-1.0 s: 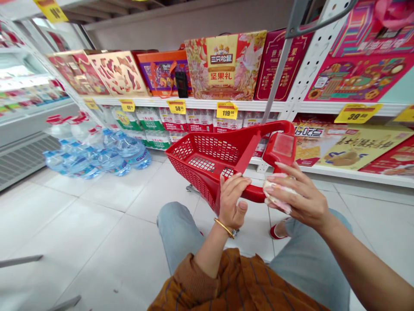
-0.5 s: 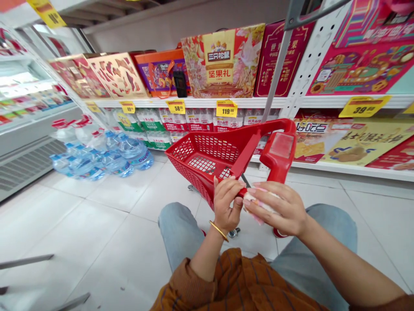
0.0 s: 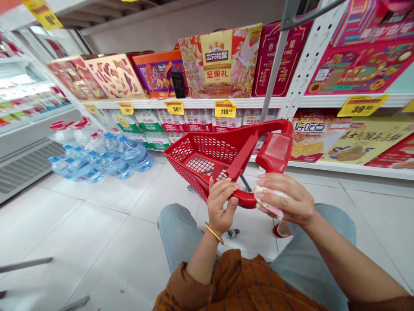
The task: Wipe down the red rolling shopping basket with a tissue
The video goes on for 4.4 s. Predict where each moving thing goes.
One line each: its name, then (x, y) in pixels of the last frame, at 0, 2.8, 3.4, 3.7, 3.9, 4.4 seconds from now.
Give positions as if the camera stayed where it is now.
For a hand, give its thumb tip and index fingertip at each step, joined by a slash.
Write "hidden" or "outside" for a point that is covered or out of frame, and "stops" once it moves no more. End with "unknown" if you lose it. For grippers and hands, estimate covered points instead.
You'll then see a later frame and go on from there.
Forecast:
red rolling shopping basket: (221, 161) (208, 145) (197, 153) (195, 152) (196, 150) (202, 147)
crumpled patterned tissue: (268, 200) (224, 174) (228, 162) (222, 174) (225, 172) (231, 166)
left hand: (236, 198)/(239, 189) (206, 188)/(208, 178) (209, 181)/(213, 177) (211, 181)/(215, 177) (212, 182)/(216, 178) (207, 186)/(212, 182)
right hand: (259, 205)/(257, 199) (221, 178)/(217, 172) (224, 165)/(220, 164) (219, 177)/(213, 174) (222, 174)/(218, 171) (228, 168)/(223, 163)

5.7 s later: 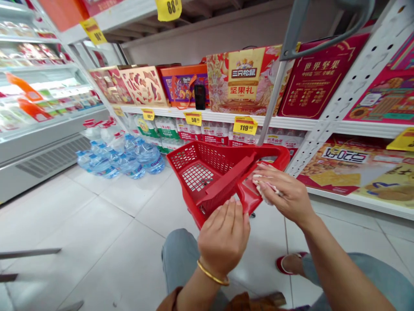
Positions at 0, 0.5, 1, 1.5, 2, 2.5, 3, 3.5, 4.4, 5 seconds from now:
red rolling shopping basket: (219, 176) (216, 167) (217, 170) (225, 171) (229, 170) (227, 174) (226, 178) (228, 181) (250, 185) (252, 183)
crumpled patterned tissue: (267, 185) (253, 182) (245, 190) (255, 188) (246, 194) (257, 192) (244, 207) (263, 198) (267, 225) (301, 213)
left hand: (245, 216)/(246, 200) (230, 209)/(229, 196) (233, 205)/(234, 194) (236, 204)/(238, 195) (234, 208)/(238, 200) (233, 214)/(237, 206) (229, 218)/(234, 211) (222, 221)/(228, 215) (255, 227)/(257, 207) (257, 224)/(258, 203)
right hand: (261, 187)/(253, 181) (251, 186)/(244, 179) (242, 191)/(237, 184) (250, 186)/(245, 182) (241, 194)/(236, 189) (252, 192)/(247, 189) (242, 205)/(237, 200) (257, 197)/(251, 193) (265, 224)/(259, 214) (296, 213)/(291, 204)

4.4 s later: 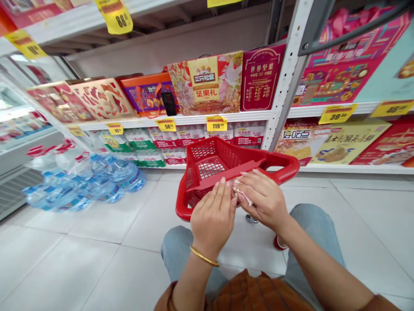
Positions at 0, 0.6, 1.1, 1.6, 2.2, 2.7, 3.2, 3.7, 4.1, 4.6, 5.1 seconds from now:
crumpled patterned tissue: (241, 194) (263, 179) (242, 189) (256, 183) (248, 191) (258, 189) (259, 194) (271, 194) (274, 193) (268, 193) (275, 187)
left hand: (233, 199)/(232, 184) (234, 196)/(232, 181) (232, 199)/(230, 183) (230, 200)/(230, 183) (229, 204)/(230, 186) (221, 205)/(223, 188) (250, 200)/(247, 181) (250, 202)/(249, 184) (249, 201)/(249, 183) (242, 199)/(242, 185) (238, 198)/(238, 185)
right hand: (240, 195)/(234, 189) (260, 180)/(256, 174) (240, 190)/(235, 185) (252, 182)/(248, 178) (246, 191)/(241, 188) (255, 188)/(251, 183) (257, 194)/(252, 186) (267, 193)/(262, 187) (268, 192)/(263, 185) (263, 191)/(260, 187) (271, 186)/(267, 181)

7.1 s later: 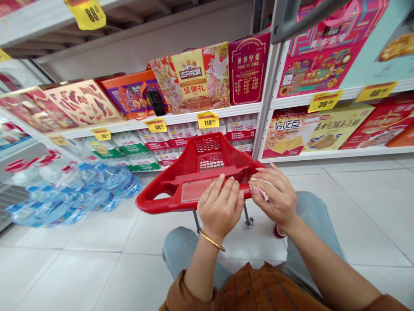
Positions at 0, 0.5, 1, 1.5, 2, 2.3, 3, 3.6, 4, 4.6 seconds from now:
crumpled patterned tissue: (259, 189) (257, 194) (261, 189) (267, 179) (258, 194) (252, 205) (245, 200) (242, 196) (244, 191) (241, 195)
left hand: (241, 193)/(241, 182) (240, 193)/(240, 182) (238, 192)/(239, 183) (230, 195)/(233, 186) (215, 202)/(220, 191) (208, 205)/(213, 195) (230, 215)/(237, 206) (231, 216)/(237, 207) (230, 214)/(237, 206) (228, 214)/(237, 207)
right hand: (253, 187)/(250, 185) (253, 192)/(249, 187) (255, 189)/(252, 186) (264, 177)/(257, 175) (253, 190)/(248, 190) (247, 202)/(242, 199) (252, 208)/(241, 203) (249, 217)/(238, 206) (252, 204)/(241, 196) (249, 217)/(238, 207)

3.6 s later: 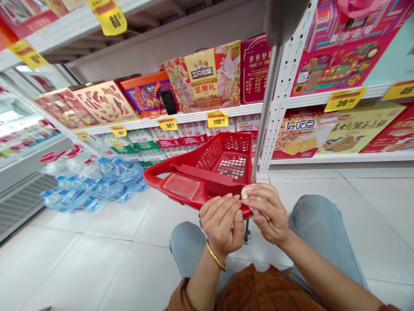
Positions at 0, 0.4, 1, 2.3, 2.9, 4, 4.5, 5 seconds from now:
red rolling shopping basket: (215, 173) (215, 172) (217, 172) (225, 169) (223, 170) (201, 180) (211, 189) (211, 190)
crumpled patterned tissue: (249, 194) (251, 189) (248, 193) (261, 185) (246, 186) (255, 142) (253, 174) (253, 168)
left hand: (237, 212)/(244, 204) (236, 210)/(244, 203) (234, 210)/(243, 204) (244, 205)/(245, 193) (246, 213)/(248, 198) (276, 207)/(261, 156) (271, 195)/(262, 137) (280, 213)/(263, 136)
right hand: (255, 214)/(245, 203) (259, 202)/(248, 194) (256, 215)/(244, 204) (264, 198)/(265, 177) (246, 190)/(251, 175) (250, 140)/(243, 127) (243, 182)/(238, 167) (243, 155)/(270, 121)

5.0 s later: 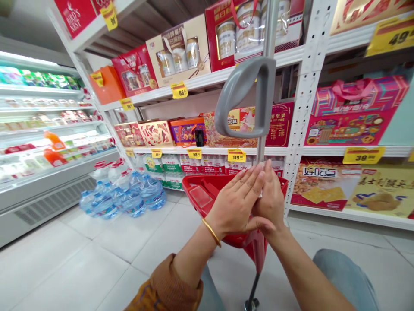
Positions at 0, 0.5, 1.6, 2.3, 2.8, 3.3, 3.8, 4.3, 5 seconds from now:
red rolling shopping basket: (230, 203) (232, 200) (238, 192) (229, 195) (241, 197) (256, 198) (252, 196) (246, 192) (246, 192)
crumpled patterned tissue: (260, 194) (257, 207) (255, 229) (255, 237) (259, 229) (252, 229) (255, 204) (254, 215) (254, 231)
left hand: (278, 229)/(267, 173) (274, 227)/(266, 174) (260, 243)/(264, 210) (264, 246)/(261, 224) (261, 241)/(260, 202) (259, 249)/(256, 201) (264, 248)/(253, 198) (265, 246)/(256, 197) (257, 254)/(260, 202)
right hand: (254, 184)/(270, 165) (247, 204)/(262, 184) (281, 234)/(283, 196) unknown

